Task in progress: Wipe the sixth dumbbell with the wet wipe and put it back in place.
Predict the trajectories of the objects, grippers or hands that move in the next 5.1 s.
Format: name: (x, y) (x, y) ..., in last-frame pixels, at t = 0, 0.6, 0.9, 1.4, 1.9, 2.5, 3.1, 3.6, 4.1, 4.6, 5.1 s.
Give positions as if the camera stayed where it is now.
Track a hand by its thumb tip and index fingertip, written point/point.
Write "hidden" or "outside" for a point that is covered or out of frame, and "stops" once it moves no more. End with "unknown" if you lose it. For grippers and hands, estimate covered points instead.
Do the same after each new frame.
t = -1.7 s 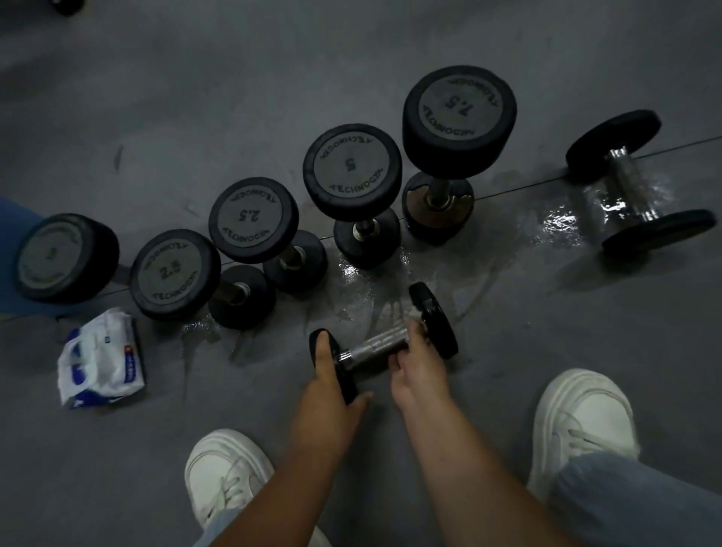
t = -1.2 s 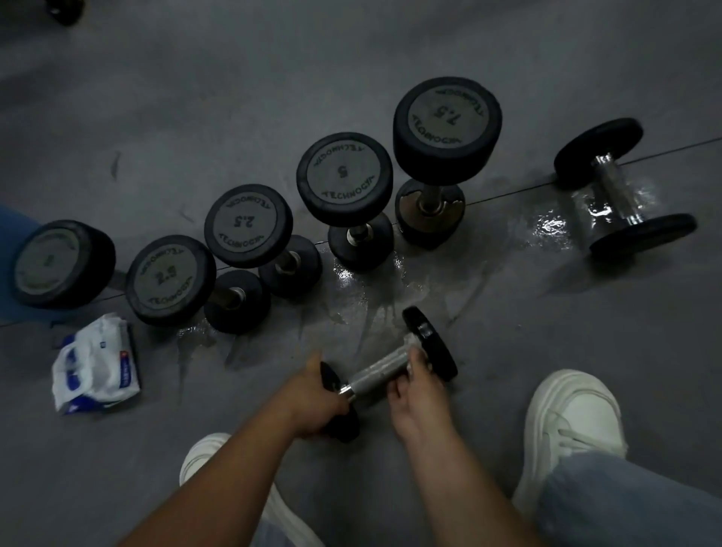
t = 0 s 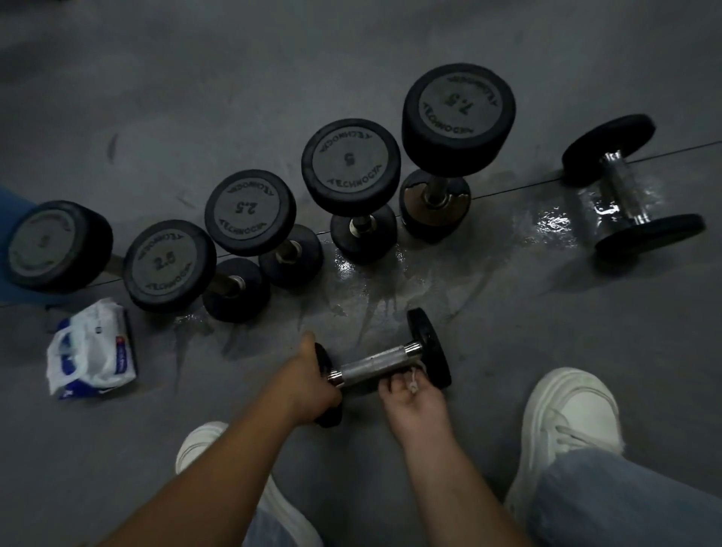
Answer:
small black dumbbell with chrome handle: (376, 365) (375, 372) (374, 373) (378, 369) (375, 372) (374, 371) (375, 370) (373, 365) (370, 347) (367, 345) (374, 355)
crumpled white wet wipe: (412, 380) (399, 345) (405, 348) (413, 373) (403, 348) (403, 346) (403, 342) (404, 338) (404, 327) stops
left hand: (333, 399)/(313, 334) (338, 404)/(317, 340) (340, 404)/(317, 341) (339, 403)/(316, 341) (341, 404)/(316, 340) (342, 405)/(318, 339) (340, 403)/(315, 338) (341, 390)/(296, 327) (337, 378)/(302, 322) (330, 382)/(299, 319) (346, 385)/(302, 329)
right hand: (407, 372)/(405, 361) (407, 342)/(405, 343) (412, 353)/(409, 351) (398, 363)/(403, 370) (409, 346)/(402, 345) (411, 349)/(403, 349) (409, 345)/(400, 348) (405, 343)/(399, 344) (405, 333)/(399, 335) stops

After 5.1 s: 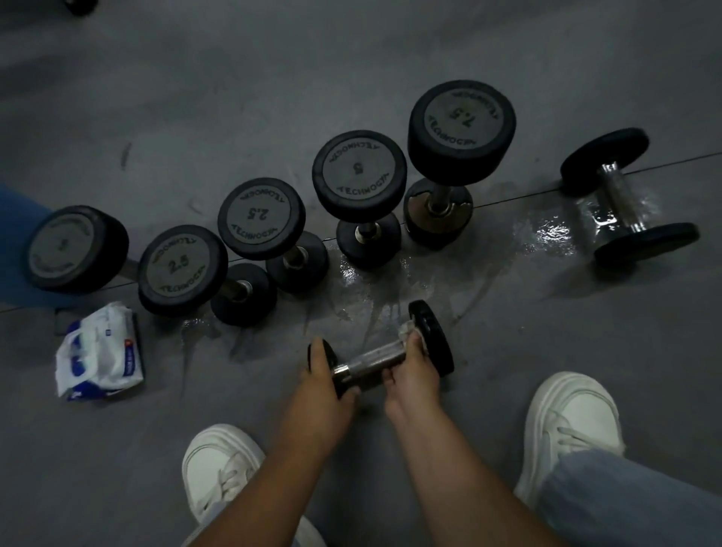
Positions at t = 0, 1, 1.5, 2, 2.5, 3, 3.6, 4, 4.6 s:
small black dumbbell with chrome handle: (379, 358) (377, 351) (380, 346) (373, 341) (376, 340) (376, 348) (377, 344) (370, 339) (370, 338)
crumpled white wet wipe: (406, 332) (350, 351) (358, 342) (372, 321) (371, 326) (375, 325) (354, 337) (372, 313) (352, 327)
left hand: (352, 387)/(309, 332) (339, 371)/(316, 318) (337, 374)/(319, 325) (342, 349)/(310, 317) (337, 368)/(315, 312) (339, 356)/(306, 324) (336, 369)/(325, 317) (338, 366)/(308, 322) (342, 361)/(311, 323)
right hand: (410, 335)/(403, 337) (367, 396)/(356, 360) (376, 382)/(364, 343) (373, 346)/(376, 335) (390, 374)/(372, 336) (390, 349)/(378, 332) (366, 392)/(350, 348) (385, 327)/(382, 327) (352, 343)/(349, 332)

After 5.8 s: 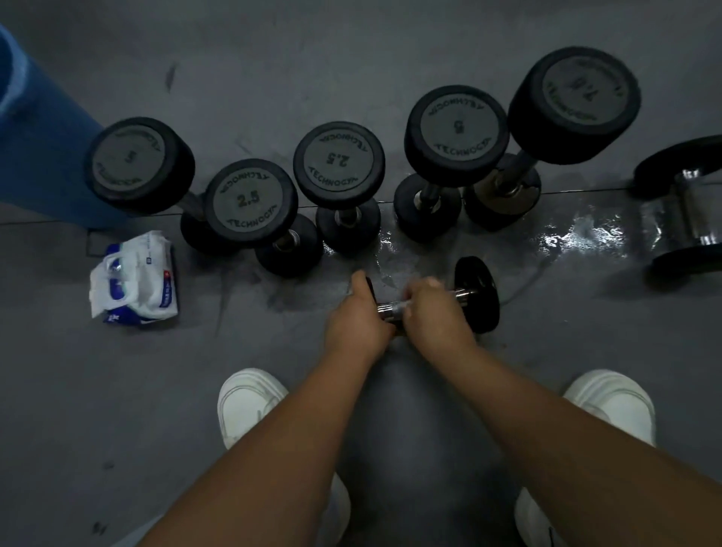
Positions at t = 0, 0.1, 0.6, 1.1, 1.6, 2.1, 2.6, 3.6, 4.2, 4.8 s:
small black dumbbell with chrome handle: (423, 305) (423, 303) (419, 315) (416, 322) (417, 316) (417, 314) (409, 311) (409, 303) (404, 300) (400, 298)
crumpled white wet wipe: (405, 306) (404, 302) (421, 304) (399, 324) (399, 318) (400, 316) (419, 298) (382, 313) (399, 282) (403, 293)
left hand: (394, 322)/(366, 281) (394, 322)/(366, 281) (382, 316)/(369, 305) (389, 364)/(361, 289) (389, 350)/(361, 290) (396, 342)/(365, 290) (392, 343)/(355, 288) (385, 344)/(345, 287) (379, 336)/(347, 285) (392, 351)/(342, 295)
right hand: (413, 304)/(404, 298) (418, 301)/(405, 299) (433, 304)/(420, 296) (413, 335)/(401, 327) (409, 317)/(404, 310) (405, 310)/(404, 307) (421, 295)/(419, 292) (392, 315)/(387, 309) (402, 294)/(396, 291) (406, 303)/(397, 301)

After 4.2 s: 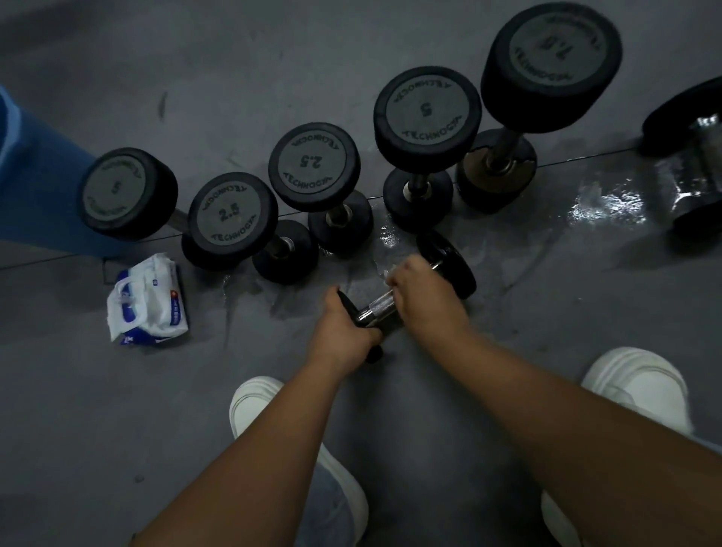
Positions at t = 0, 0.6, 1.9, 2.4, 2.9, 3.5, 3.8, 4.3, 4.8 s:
small black dumbbell with chrome handle: (399, 294) (394, 293) (420, 320) (418, 316) (404, 284) (405, 282) (419, 311) (417, 303) (413, 303)
crumpled white wet wipe: (391, 276) (397, 287) (398, 315) (397, 327) (405, 286) (387, 290) (397, 311) (382, 302) (405, 296)
left hand: (377, 334)/(342, 286) (391, 347)/(336, 296) (381, 348)/(358, 288) (377, 352)/(370, 293) (359, 332)/(370, 277) (371, 348)/(353, 281) (380, 365)/(369, 287) (383, 348)/(359, 274) (381, 352)/(361, 276)
right hand: (396, 289)/(391, 286) (400, 298)/(391, 296) (404, 324)/(393, 320) (403, 322)/(396, 318) (411, 302)/(403, 297) (406, 299)/(389, 265) (407, 321)/(405, 298) (394, 303)/(388, 294) (406, 304)/(393, 287)

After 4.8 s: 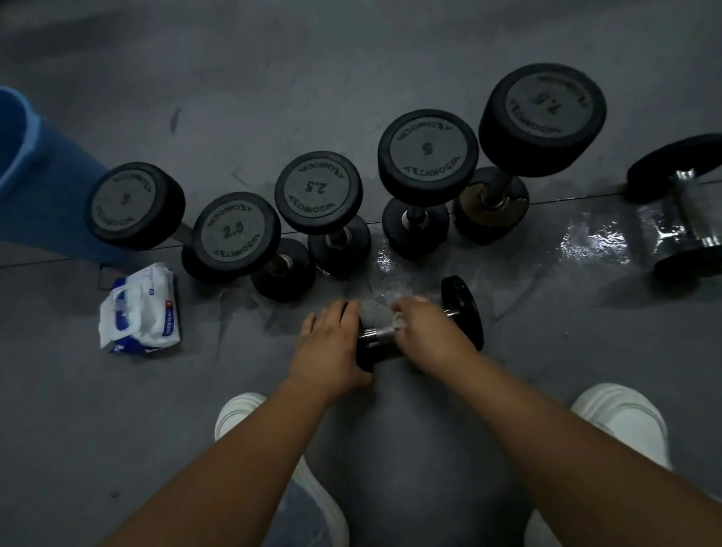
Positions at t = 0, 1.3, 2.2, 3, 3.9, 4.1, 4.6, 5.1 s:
small black dumbbell with chrome handle: (406, 328) (410, 334) (417, 338) (411, 334) (410, 336) (411, 332) (418, 358) (409, 320)
crumpled white wet wipe: (398, 321) (386, 338) (410, 322) (409, 330) (409, 320) (408, 318) (405, 313) (402, 308)
left hand: (372, 375)/(357, 298) (383, 394)/(358, 313) (395, 394)/(375, 324) (388, 384)/(369, 316) (391, 388)/(371, 320) (389, 386)/(366, 312) (395, 406)/(372, 317) (385, 380)/(352, 295)
right hand: (399, 329)/(387, 311) (401, 352)/(391, 346) (403, 364)/(396, 345) (428, 325)/(422, 325) (410, 336)/(404, 337) (391, 354)/(385, 349) (423, 357)/(409, 354) (407, 342)/(393, 326)

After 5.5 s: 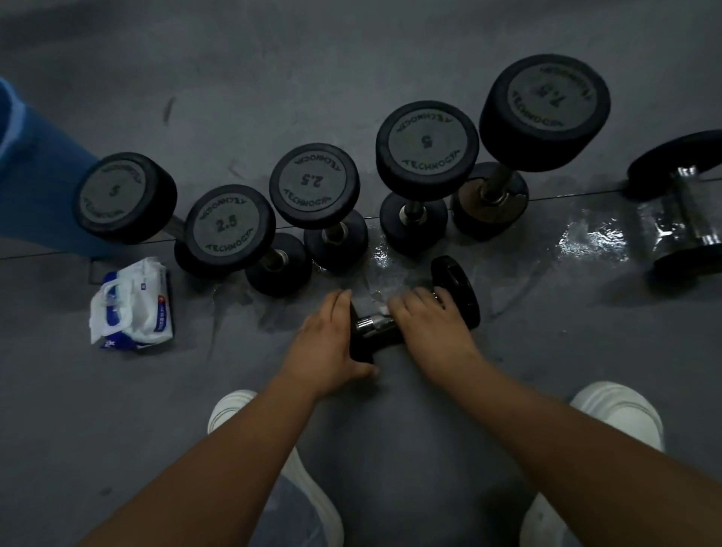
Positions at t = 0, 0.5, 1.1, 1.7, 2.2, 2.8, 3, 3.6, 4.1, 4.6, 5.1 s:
small black dumbbell with chrome handle: (402, 314) (411, 337) (408, 331) (406, 327) (403, 327) (410, 340) (409, 327) (398, 317) (399, 313) (393, 314) (392, 314)
crumpled white wet wipe: (386, 309) (396, 340) (372, 348) (384, 335) (407, 309) (410, 299) (411, 295) (414, 285) (410, 292) (394, 292) (395, 289)
left hand: (379, 374)/(347, 288) (384, 385)/(360, 312) (386, 395)/(343, 311) (384, 393)/(347, 306) (383, 391)/(346, 303) (393, 400)/(354, 318) (375, 375)/(345, 312) (379, 379)/(338, 300) (379, 375)/(341, 297) (379, 376)/(336, 305) (381, 383)/(335, 303)
right hand: (407, 322)/(398, 306) (409, 346)/(400, 338) (384, 369)/(382, 364) (386, 350)/(383, 332) (414, 320)/(406, 310) (417, 338)/(404, 325) (396, 325)/(385, 313) (406, 316)/(398, 298) (422, 312)/(405, 291) (401, 332)/(385, 294) (409, 317)/(392, 285)

